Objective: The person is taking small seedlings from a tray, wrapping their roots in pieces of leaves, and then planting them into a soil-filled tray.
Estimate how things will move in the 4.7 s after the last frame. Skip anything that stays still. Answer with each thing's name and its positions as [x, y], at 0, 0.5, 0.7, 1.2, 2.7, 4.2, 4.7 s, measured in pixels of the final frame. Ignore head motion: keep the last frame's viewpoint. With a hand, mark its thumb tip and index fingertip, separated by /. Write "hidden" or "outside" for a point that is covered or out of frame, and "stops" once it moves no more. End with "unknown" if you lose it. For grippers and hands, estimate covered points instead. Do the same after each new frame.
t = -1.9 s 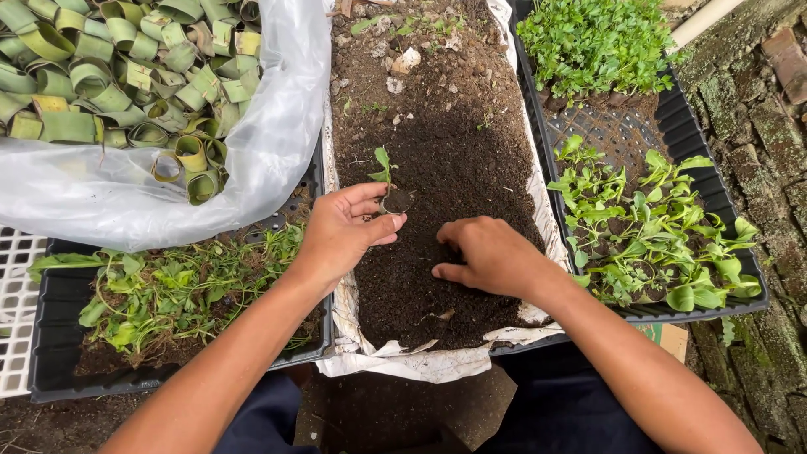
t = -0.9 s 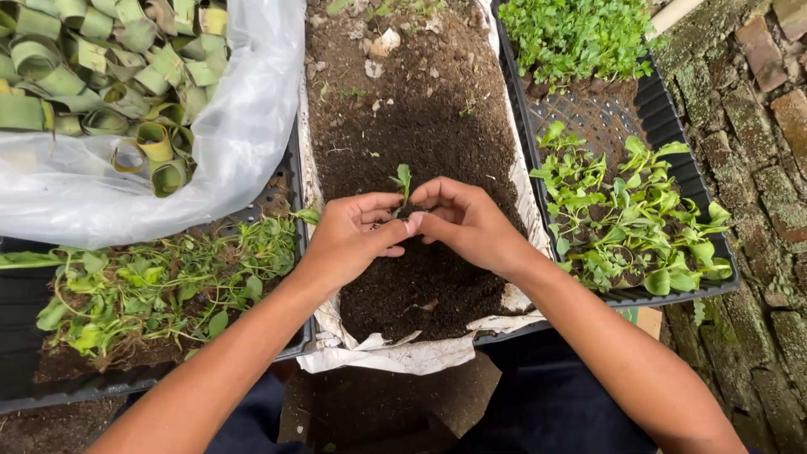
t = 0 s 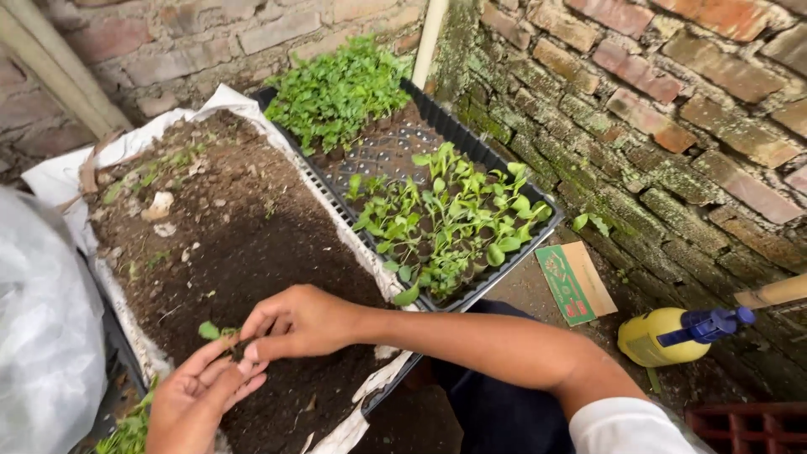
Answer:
small seedling in a rolled leaf pot: [230, 343] [309, 209] [383, 143] [399, 161] hidden hidden hidden
left hand: [246, 362]/[240, 338] [231, 389]/[227, 350] [256, 380]/[227, 342] [267, 368]/[246, 327] outside [232, 418]/[242, 362] [213, 421]/[223, 382]
right hand: [255, 359]/[240, 339] [324, 224]/[309, 218] [398, 163]/[393, 162] [402, 158]/[387, 146] [297, 353]/[289, 345] [279, 430]/[248, 410] [260, 418]/[228, 396]

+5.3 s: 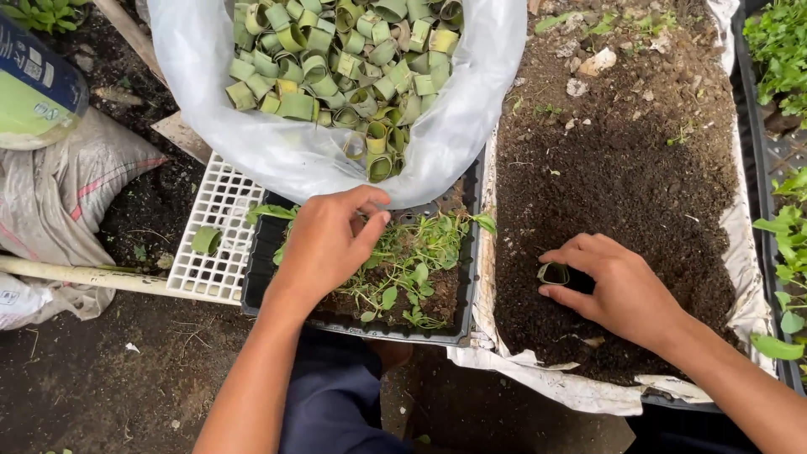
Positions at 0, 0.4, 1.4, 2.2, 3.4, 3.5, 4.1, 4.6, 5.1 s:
seedling with broad round leaves: hidden hidden hidden hidden hidden hidden [344, 200] [393, 260] [444, 181]
tangled clump of loose seedlings: [327, 251] [334, 249] [328, 252] [308, 223] [305, 239] stops
left hand: [383, 219]/[387, 208] [364, 261]/[366, 250] [321, 259]/[337, 233] [291, 225]/[289, 190] [341, 284]/[372, 278] [353, 294]/[373, 282] [345, 221]/[350, 180] [398, 270]/[419, 211] [376, 212]/[380, 193]
right hand: [545, 294]/[540, 259] [553, 291]/[547, 247] [554, 289]/[549, 251] [555, 288]/[548, 251] [554, 288]/[548, 250] [555, 288]/[548, 251] [556, 288]/[549, 252] [479, 289]/[472, 230] [484, 207]/[474, 206]

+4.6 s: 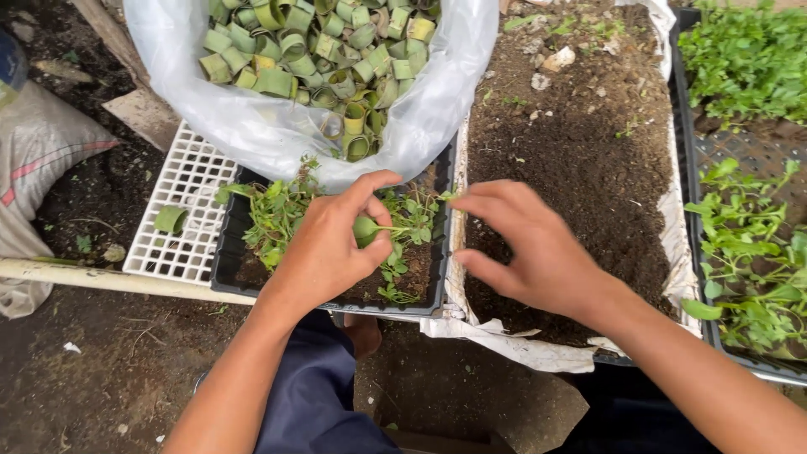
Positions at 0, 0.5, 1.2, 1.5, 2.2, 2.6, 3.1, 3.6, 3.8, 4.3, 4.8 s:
rolled green leaf ring: hidden hidden [532, 246] [532, 246] [527, 226] [532, 233] [523, 236] stops
seedling with broad round leaves: [376, 230] [424, 157] [538, 189] [559, 161] [537, 197] [528, 218] [534, 213] [535, 211] [533, 207] [530, 202] [530, 214]
left hand: [380, 240]/[401, 183] [360, 181]/[364, 164] [554, 206]/[551, 200] [552, 167]/[558, 167] [530, 198]/[534, 198] [529, 214]/[535, 208] [526, 213]/[530, 211] [523, 214]/[525, 213] [522, 215]/[524, 214] [524, 213]/[524, 211] [527, 214]/[527, 217]
right hand: [457, 257]/[451, 202] [462, 182]/[452, 182] [534, 215]/[519, 218] [559, 222]/[550, 198] [537, 238]/[529, 222] [544, 237]/[524, 194] [557, 253]/[548, 237] [543, 279]/[536, 268] [554, 250]/[545, 234] [546, 236]/[537, 207] [555, 262]/[532, 236]

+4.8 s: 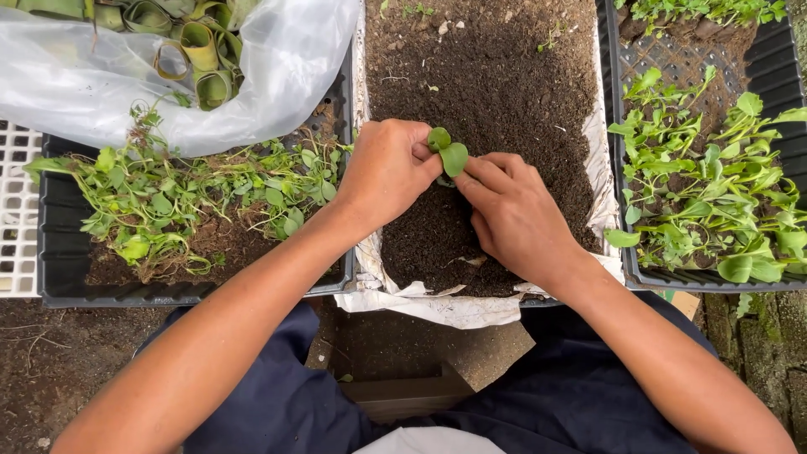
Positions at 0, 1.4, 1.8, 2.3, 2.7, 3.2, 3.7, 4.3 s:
rolled green leaf ring: [446, 179] [453, 179] [442, 155] [453, 155] [462, 173] [452, 167] [465, 171] [465, 168]
seedling with broad round leaves: [448, 153] [459, 137] [443, 114] [465, 111] [470, 127] [472, 130] [478, 136] [481, 146]
left hand: [445, 153]/[445, 157] [462, 176]/[457, 126] [456, 161]/[455, 127] [474, 170]/[455, 142] [478, 189]/[465, 154] [473, 187]/[467, 149] [477, 187]/[472, 147] [476, 180]/[472, 140]
right hand: [481, 204]/[454, 177] [465, 180]/[457, 141] [467, 212]/[464, 173] [510, 187]/[493, 180] [495, 166]/[472, 147] [492, 164]/[482, 156] [467, 151]/[459, 147] [468, 154]/[461, 142]

